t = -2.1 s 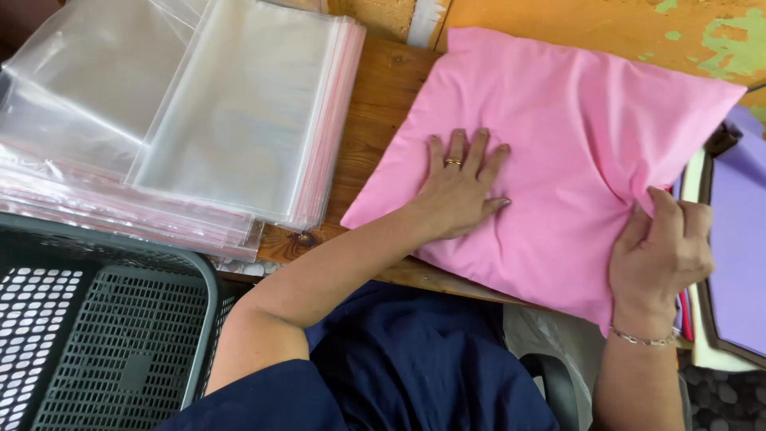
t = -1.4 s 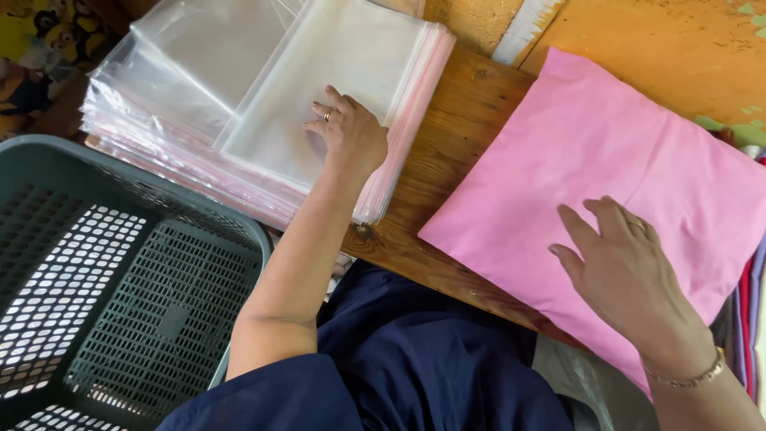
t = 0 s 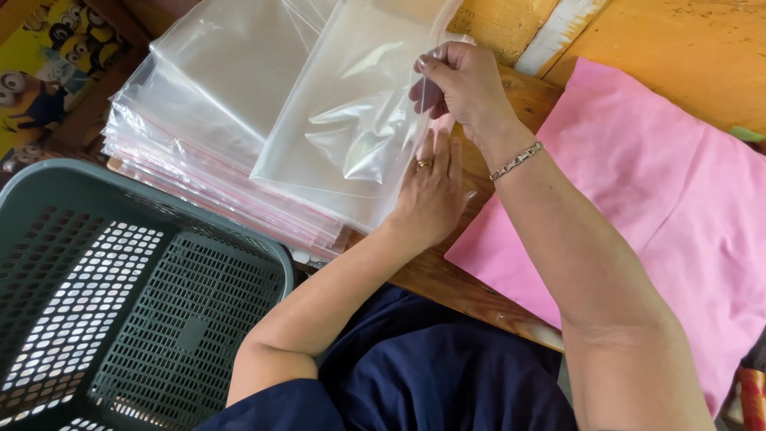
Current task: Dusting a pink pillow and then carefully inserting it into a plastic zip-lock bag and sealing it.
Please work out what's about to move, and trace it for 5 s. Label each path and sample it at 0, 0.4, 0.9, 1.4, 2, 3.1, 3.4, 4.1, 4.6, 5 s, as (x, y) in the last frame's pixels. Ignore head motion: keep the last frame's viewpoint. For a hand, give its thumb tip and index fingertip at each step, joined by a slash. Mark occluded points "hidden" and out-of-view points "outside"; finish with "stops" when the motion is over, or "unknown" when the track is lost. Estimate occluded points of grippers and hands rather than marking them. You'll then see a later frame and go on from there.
clear zip-lock bag: (353, 108) (372, 101) (460, 141) (537, 178) (546, 186) (514, 177) (516, 175) (508, 164) stops
left hand: (472, 185)/(453, 135) (447, 145)/(406, 99) (449, 111)/(383, 62) (469, 223)/(474, 176) (472, 171)/(477, 171) (623, 203)/(609, 200) (627, 200)/(606, 196) (600, 174)/(585, 188) (605, 177)/(587, 185) (597, 176)/(580, 185)
right hand: (419, 62)/(419, 75) (452, 62)/(451, 73) unknown

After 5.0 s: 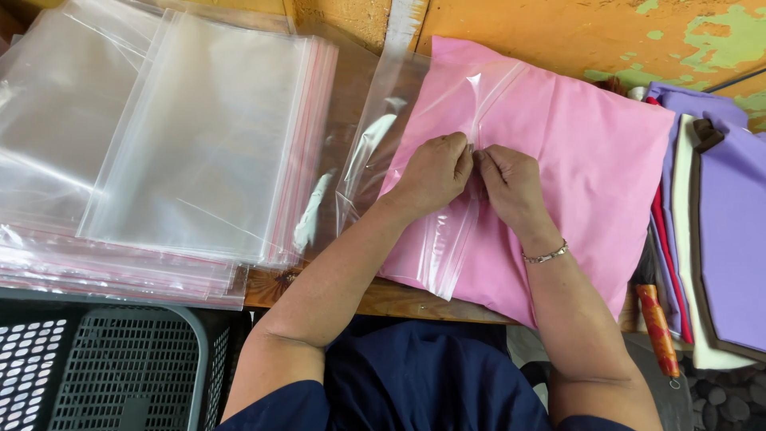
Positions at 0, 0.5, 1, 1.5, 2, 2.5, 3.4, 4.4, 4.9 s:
clear zip-lock bag: (373, 162) (395, 153) (396, 143) (416, 147) (416, 147) (433, 140) (448, 138) (445, 151) (444, 151)
left hand: (469, 153)/(459, 165) (467, 147)/(450, 159) (443, 117)/(427, 130) (504, 168)/(479, 135) (508, 190)/(488, 134) (434, 136)/(451, 120) (421, 194)/(443, 177) (472, 194)/(495, 118) (476, 179)/(467, 183)
right hand: (482, 154)/(479, 174) (490, 148)/(498, 143) (513, 159)/(524, 154) (512, 174)/(530, 156) (526, 178)/(491, 174) (523, 211)/(517, 172) (554, 177)/(546, 169) (554, 224)/(535, 204) (646, 130)/(632, 126)

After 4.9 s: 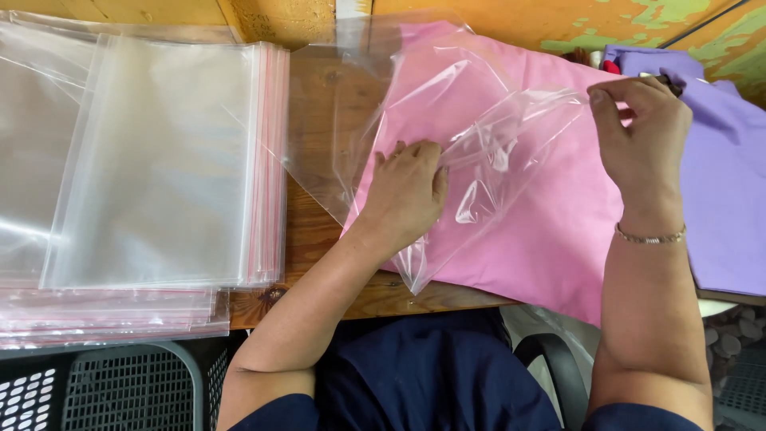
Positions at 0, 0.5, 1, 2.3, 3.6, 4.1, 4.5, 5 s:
pink pillow: (493, 170) (493, 172) (503, 156) (617, 218) (506, 200) (502, 209) (499, 198) (509, 194)
clear zip-lock bag: (407, 144) (387, 117) (372, 121) (354, 153) (367, 132) (342, 135) (340, 135) (367, 131)
left hand: (442, 168)/(434, 173) (362, 107)/(355, 97) (355, 100)/(346, 93) (419, 158)/(418, 162) (497, 213)/(485, 133) (495, 186)/(485, 109) (515, 207)/(499, 142) (517, 238)/(535, 166)
right hand: (601, 96)/(587, 93) (500, 118)/(523, 65) (520, 92)/(514, 82) (728, 250)/(680, 184) (517, 192)/(506, 155) (501, 199)/(495, 206) (510, 200)/(500, 193) (530, 175)/(510, 142)

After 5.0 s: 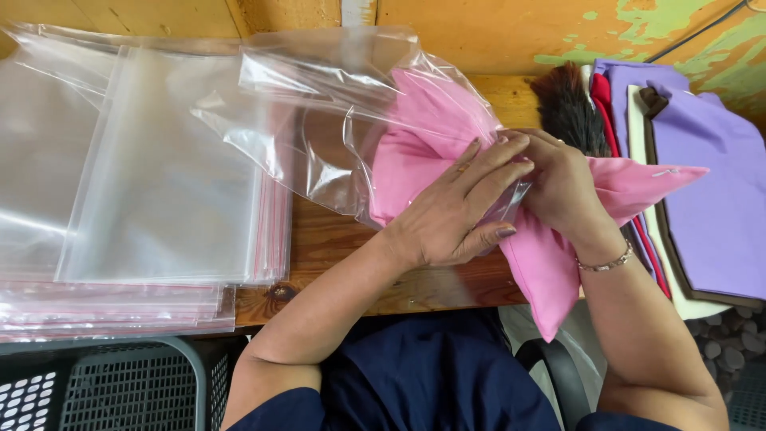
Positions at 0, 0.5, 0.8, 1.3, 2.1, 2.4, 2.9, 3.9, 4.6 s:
pink pillow: (503, 182) (506, 158) (518, 163) (494, 163) (477, 171) (458, 183) (478, 201) (478, 187) (475, 156)
clear zip-lock bag: (371, 126) (387, 123) (391, 118) (398, 106) (388, 109) (393, 106) (414, 107) (458, 94) (451, 91)
left hand: (512, 225)/(528, 159) (475, 170)/(462, 105) (468, 164)/(450, 99) (492, 193)/(482, 130) (499, 196)/(481, 134) (501, 159)/(475, 93) (572, 194)/(589, 148) (456, 194)/(406, 103) (436, 179)/(409, 118)
right hand: (525, 172)/(505, 141) (510, 161)/(559, 83) (494, 244)/(492, 188) (440, 253)/(433, 245) (548, 124)/(581, 64) (529, 156)/(552, 172) (538, 165)/(563, 135) (566, 193)/(580, 194) (505, 231)/(509, 197)

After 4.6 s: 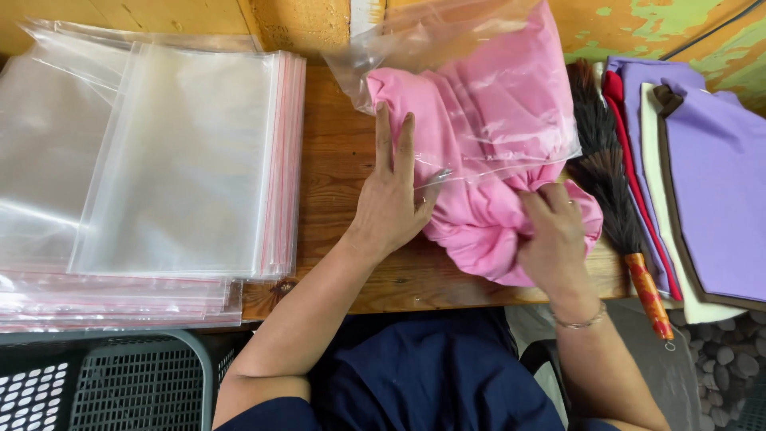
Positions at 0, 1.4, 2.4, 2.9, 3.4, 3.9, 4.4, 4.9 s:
pink pillow: (485, 156) (470, 161) (467, 161) (440, 151) (401, 148) (472, 134) (423, 134) (466, 133)
clear zip-lock bag: (461, 90) (433, 117) (408, 150) (394, 141) (378, 144) (472, 134) (432, 139) (473, 139)
left hand: (445, 178)/(419, 116) (522, 179)/(511, 113) (538, 192)/(533, 123) (519, 177)/(505, 107) (539, 200)/(528, 134) (528, 185)/(507, 114) (526, 184)/(500, 116) (532, 182)/(507, 106)
right hand: (514, 232)/(519, 198) (526, 220)/(544, 199) (531, 176)/(544, 167) (529, 183)/(560, 118) (522, 210)/(521, 157) (511, 200)/(517, 150) (494, 187)/(522, 131) (484, 185)/(499, 154)

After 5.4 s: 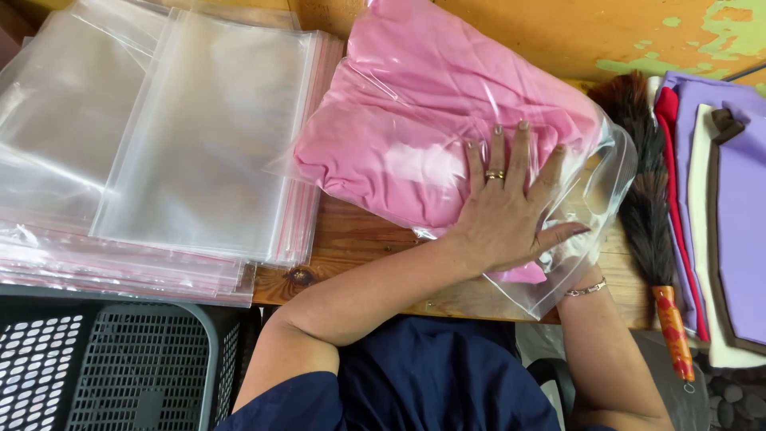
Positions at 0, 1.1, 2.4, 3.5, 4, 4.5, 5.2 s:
pink pillow: (445, 129) (452, 138) (487, 163) (475, 174) (495, 188) (486, 180) (452, 175)
clear zip-lock bag: (467, 144) (484, 151) (517, 174) (504, 193) (526, 203) (517, 193) (475, 183)
left hand: (582, 232)/(562, 144) (557, 180)/(525, 106) (551, 205)/(540, 124) (495, 154)/(446, 101) (518, 201)/(486, 113) (502, 260)/(502, 182) (488, 245)/(466, 166)
right hand: (528, 202)/(538, 181) (572, 192)/(565, 178) (593, 200)/(608, 199) (528, 323)/(522, 296) (572, 315)/(586, 264) (674, 284)/(583, 281) (556, 295)/(554, 253)

